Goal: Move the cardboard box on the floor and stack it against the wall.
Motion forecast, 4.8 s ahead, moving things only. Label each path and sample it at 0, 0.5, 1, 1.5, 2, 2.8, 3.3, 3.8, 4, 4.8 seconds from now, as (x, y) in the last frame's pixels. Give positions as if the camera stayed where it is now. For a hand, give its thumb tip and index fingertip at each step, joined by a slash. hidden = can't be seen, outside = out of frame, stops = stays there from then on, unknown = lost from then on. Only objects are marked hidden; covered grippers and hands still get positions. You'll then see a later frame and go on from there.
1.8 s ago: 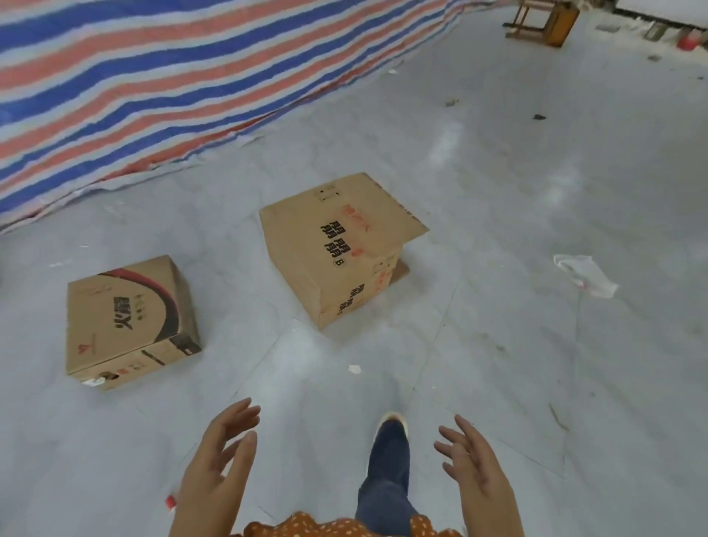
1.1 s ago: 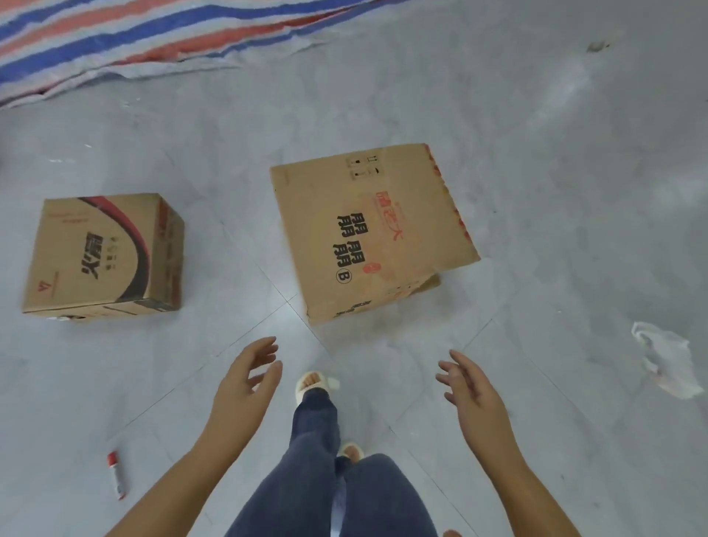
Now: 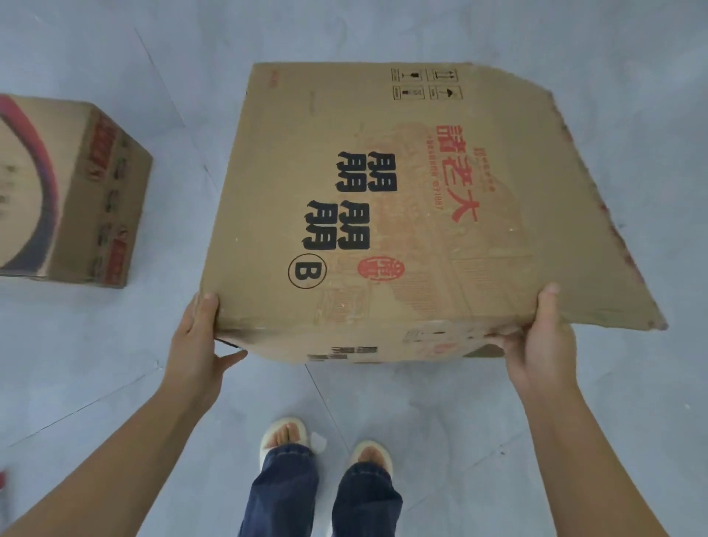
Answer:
large open-flap cardboard box with black and red characters: (398, 216) (319, 187) hidden hidden hidden hidden hidden hidden hidden hidden
left hand: (208, 292)/(217, 283) outside unknown

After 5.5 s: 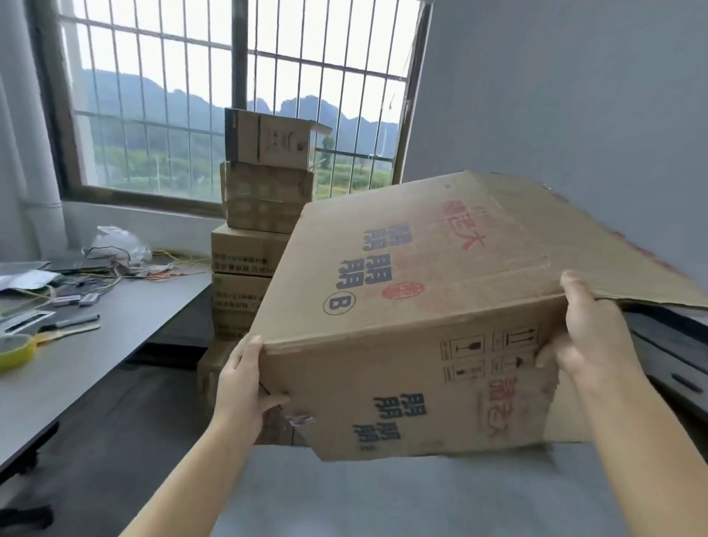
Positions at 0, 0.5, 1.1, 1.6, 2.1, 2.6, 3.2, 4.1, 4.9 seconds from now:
large open-flap cardboard box with black and red characters: (420, 316) (383, 197) (382, 206) (382, 205) (361, 202) (359, 200) (359, 210) hidden hidden
left hand: (258, 335)/(260, 330) (300, 194)/(303, 186) (333, 183)/(332, 174) (357, 212)/(345, 196) (336, 218)/(324, 199) (343, 225)/(335, 206) (347, 268)/(349, 256) (372, 345)/(386, 340) outside
right hand: (565, 268)/(551, 287) (468, 183)/(460, 193) (436, 182)/(429, 188) (397, 223)/(408, 199) (377, 238)/(376, 205) (374, 230)/(375, 209) (389, 272)/(397, 266) (375, 378)/(396, 398) outside

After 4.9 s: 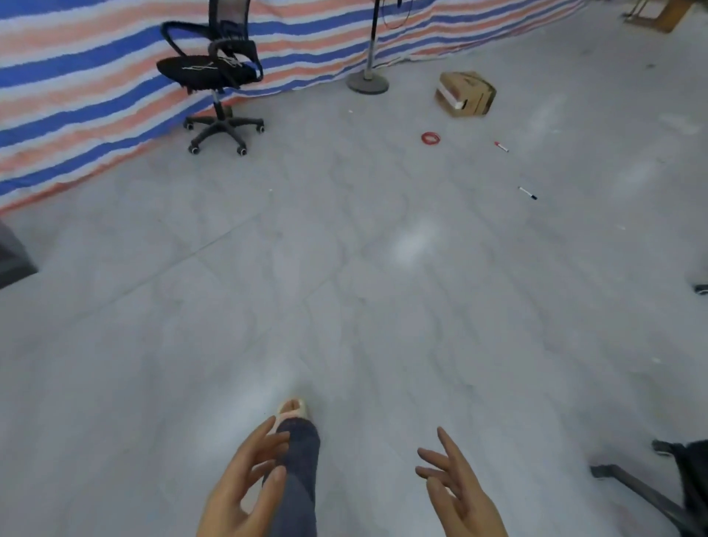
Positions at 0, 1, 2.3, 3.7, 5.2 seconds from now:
small cardboard box with red and black stripe and white tape: (466, 94) (466, 94) (466, 94) (466, 94) (477, 73)
left hand: (279, 481)/(294, 433) (375, 109)/(378, 96) (417, 3)/outside outside (468, 48)/(467, 52)
right hand: (425, 480)/(431, 438) (436, 146)/(438, 122) (451, 4)/(455, 13) outside (488, 64)/(489, 68)

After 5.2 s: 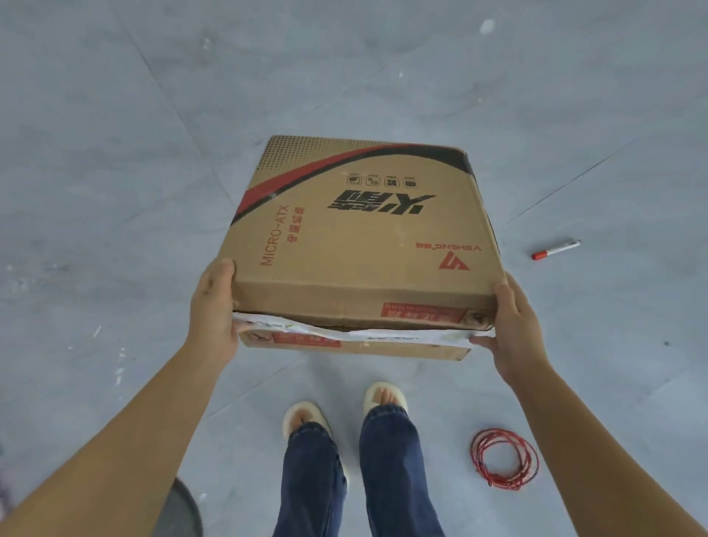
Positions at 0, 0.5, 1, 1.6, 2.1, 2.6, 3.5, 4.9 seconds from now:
small cardboard box with red and black stripe and white tape: (363, 246) (413, 88) hidden hidden hidden hidden hidden hidden

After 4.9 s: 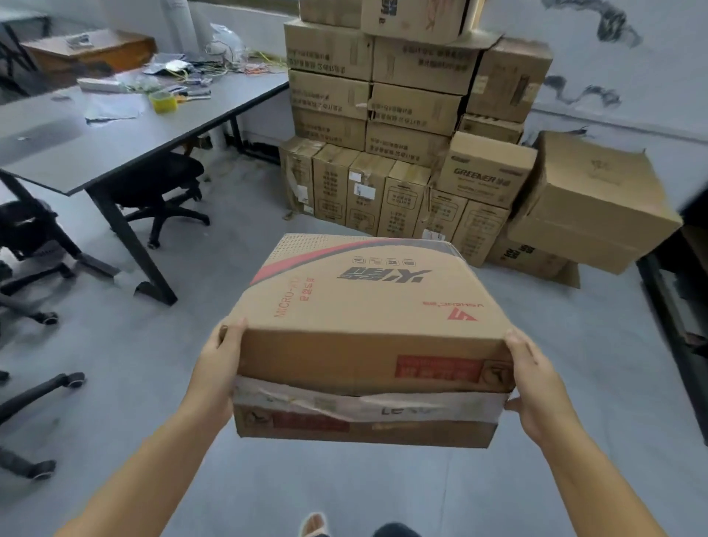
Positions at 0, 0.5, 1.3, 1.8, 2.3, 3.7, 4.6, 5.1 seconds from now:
small cardboard box with red and black stripe and white tape: (373, 338) (367, 243) (380, 162) (399, 144) (402, 154) (400, 155) (400, 155) hidden
left hand: (237, 311)/(245, 309) (287, 168)/(289, 170) (334, 91)/(341, 84) (362, 84)/(362, 81) (372, 94)/(373, 92) (363, 73)/(369, 64) (363, 105)/(374, 96) (346, 153)/(365, 168)
right hand: (507, 327)/(498, 318) (444, 183)/(440, 180) (422, 105)/(428, 100) (436, 100)/(440, 96) (438, 111)/(445, 109) (416, 78)/(427, 84) (343, 113)/(358, 129) (282, 209)/(288, 212)

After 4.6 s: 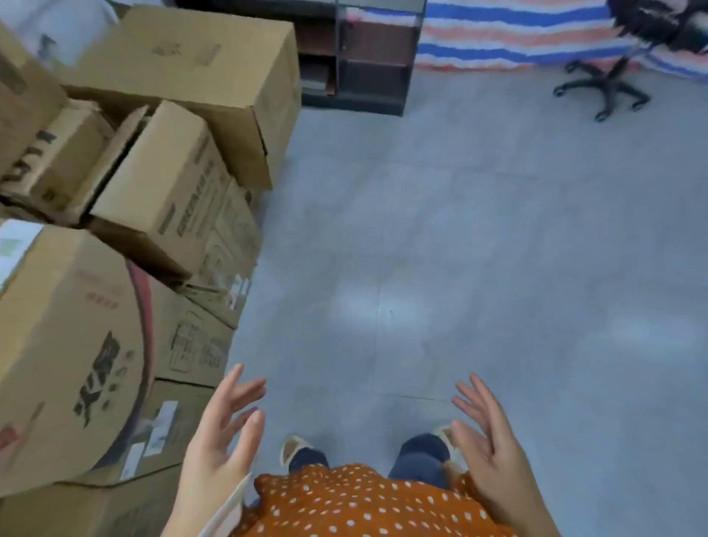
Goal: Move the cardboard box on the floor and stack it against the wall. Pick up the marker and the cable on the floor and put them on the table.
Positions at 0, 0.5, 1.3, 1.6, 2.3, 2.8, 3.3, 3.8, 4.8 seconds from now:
left hand: (259, 410)/(242, 369) (668, 349)/(633, 306) outside outside outside outside outside outside outside
right hand: (452, 436)/(462, 373) outside outside outside outside outside outside outside outside

